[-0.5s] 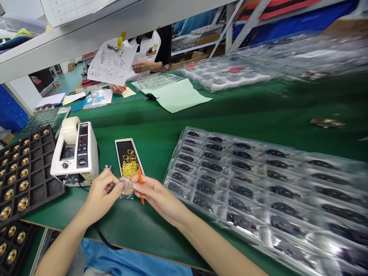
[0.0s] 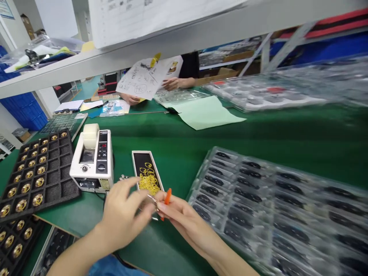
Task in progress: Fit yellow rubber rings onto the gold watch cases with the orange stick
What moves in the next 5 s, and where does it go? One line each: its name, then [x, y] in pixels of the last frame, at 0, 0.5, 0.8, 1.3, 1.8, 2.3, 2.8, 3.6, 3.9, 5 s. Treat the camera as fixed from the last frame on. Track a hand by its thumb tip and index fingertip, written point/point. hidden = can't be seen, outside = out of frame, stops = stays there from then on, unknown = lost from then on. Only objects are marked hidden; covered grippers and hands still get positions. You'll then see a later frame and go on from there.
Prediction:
orange stick: [166, 204] [170, 155] [171, 139] [188, 155] [226, 190] [186, 199] [179, 204] [172, 211] [178, 214] [156, 199]
gold watch case: [153, 202] [157, 157] [158, 143] [169, 140] stops
gold watch case: [64, 135] [64, 135] [60, 139] [64, 138] [112, 165] [140, 181] [141, 182] [144, 188] [139, 188] [138, 190]
left hand: [149, 202]/[149, 196] [89, 198]/[96, 193] [61, 138]/[61, 138] [66, 132]/[64, 131] [106, 160]/[112, 159] [141, 180]/[141, 174] [140, 181]/[142, 175] [147, 190]/[146, 178] [147, 189]/[144, 180] [141, 199]/[145, 182]

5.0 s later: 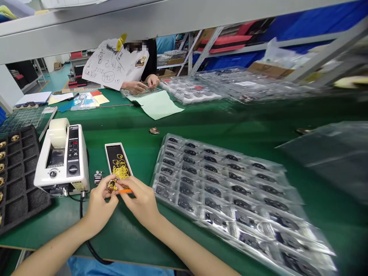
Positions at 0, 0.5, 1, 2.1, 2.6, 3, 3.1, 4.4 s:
orange stick: [128, 192] [130, 188] [130, 190] [183, 145] [185, 139] [163, 148] [143, 168] [134, 179]
gold watch case: [112, 186] [112, 184] [114, 186] [104, 175] [105, 179] [108, 177] [110, 178] [116, 182]
round metal watch back: hidden hidden hidden hidden hidden [151, 151] [131, 168] [117, 182]
left hand: [115, 194]/[117, 176] [113, 189]/[115, 174] [115, 192]/[117, 176] [106, 180]/[103, 167] [109, 184]/[107, 169] [111, 185]/[110, 169] [115, 185]/[111, 170] [122, 190]/[118, 173]
right hand: [121, 184]/[117, 186] [120, 187]/[119, 191] [120, 182]/[116, 185] [175, 149]/[171, 151] [179, 142]/[183, 138] [152, 150]/[151, 156] [130, 167]/[129, 174] [120, 179]/[120, 186]

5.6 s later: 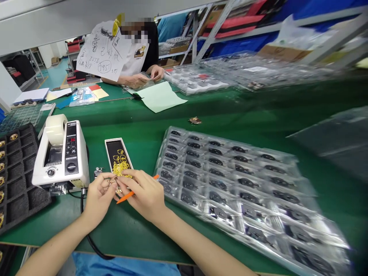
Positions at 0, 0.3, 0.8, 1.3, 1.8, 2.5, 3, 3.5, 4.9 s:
orange stick: [137, 189] [135, 191] [136, 192] [145, 183] [136, 198] [137, 186] [135, 192] [143, 184] [135, 177]
gold watch case: [114, 184] [115, 184] [115, 184] [116, 189] [114, 188] [115, 182] [117, 185] [119, 174] [122, 180]
left hand: [122, 183]/[117, 179] [121, 184]/[118, 177] [120, 185]/[119, 178] [120, 182]/[112, 184] [123, 189]/[113, 191] [117, 178]/[115, 188] [112, 185]/[121, 178] [55, 192]/[62, 195] [118, 178]/[113, 189]
right hand: [123, 181]/[116, 181] [123, 183]/[115, 183] [123, 183]/[116, 183] [126, 177]/[124, 182] [121, 186]/[130, 199] [120, 179]/[129, 195] [119, 181]/[125, 191] [122, 179]/[125, 186] [127, 181]/[130, 188]

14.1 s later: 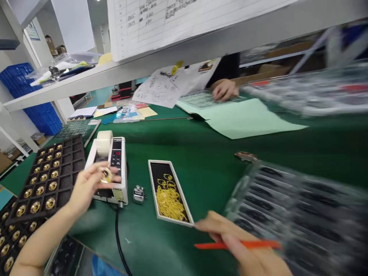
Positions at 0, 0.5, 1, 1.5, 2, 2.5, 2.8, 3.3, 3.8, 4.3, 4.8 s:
orange stick: [237, 245] [199, 208] [194, 238] [202, 224] [198, 236] [243, 231] [181, 219] [181, 214] [199, 210] outside [345, 199]
gold watch case: [105, 176] [154, 192] [154, 193] [159, 198] [158, 200] [155, 208] [160, 204] [164, 209] [149, 195] [158, 203] [156, 202]
left hand: [106, 170]/[109, 164] [153, 187]/[158, 180] [152, 187]/[158, 182] [165, 200]/[165, 187] [165, 201]/[166, 193] [171, 212]/[169, 209] [172, 216]/[170, 196] [172, 221]/[176, 202] [156, 201]/[155, 185] [168, 210]/[163, 196] [167, 210]/[164, 196]
right hand: [217, 232]/[193, 232] [186, 202]/[175, 206] [181, 230]/[166, 227] [187, 216]/[174, 207] [183, 223]/[166, 215] [221, 218]/[195, 211] [172, 209]/[164, 211] [174, 212]/[169, 215] [178, 204]/[190, 220] [350, 192]/[367, 200] [340, 205]/[328, 205]

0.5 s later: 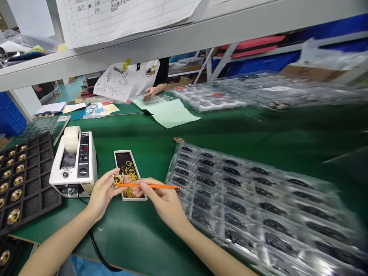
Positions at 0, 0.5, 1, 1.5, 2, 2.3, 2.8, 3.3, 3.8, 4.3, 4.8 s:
orange stick: [148, 186] [146, 210] [150, 197] [148, 208] [173, 195] [138, 198] [138, 194] [149, 187] [224, 152] [215, 161] [231, 162]
gold watch case: [117, 180] [117, 181] [121, 184] [121, 186] [119, 193] [123, 189] [126, 192] [114, 183] [121, 189] stops
left hand: [116, 175]/[120, 169] [115, 175]/[120, 170] [125, 185]/[125, 174] [126, 185]/[127, 178] [131, 194]/[130, 192] [131, 197]/[129, 180] [132, 201]/[134, 184] [119, 187]/[118, 174] [128, 193]/[125, 181] [127, 193]/[125, 182] [123, 196]/[124, 181]
right hand: [139, 183]/[133, 188] [137, 207]/[126, 208] [141, 194]/[132, 189] [138, 201]/[127, 197] [161, 189]/[146, 188] [131, 191]/[126, 194] [133, 193]/[129, 196] [135, 186]/[143, 196] [217, 156]/[223, 159] [214, 165]/[210, 166] [211, 160]/[210, 165]

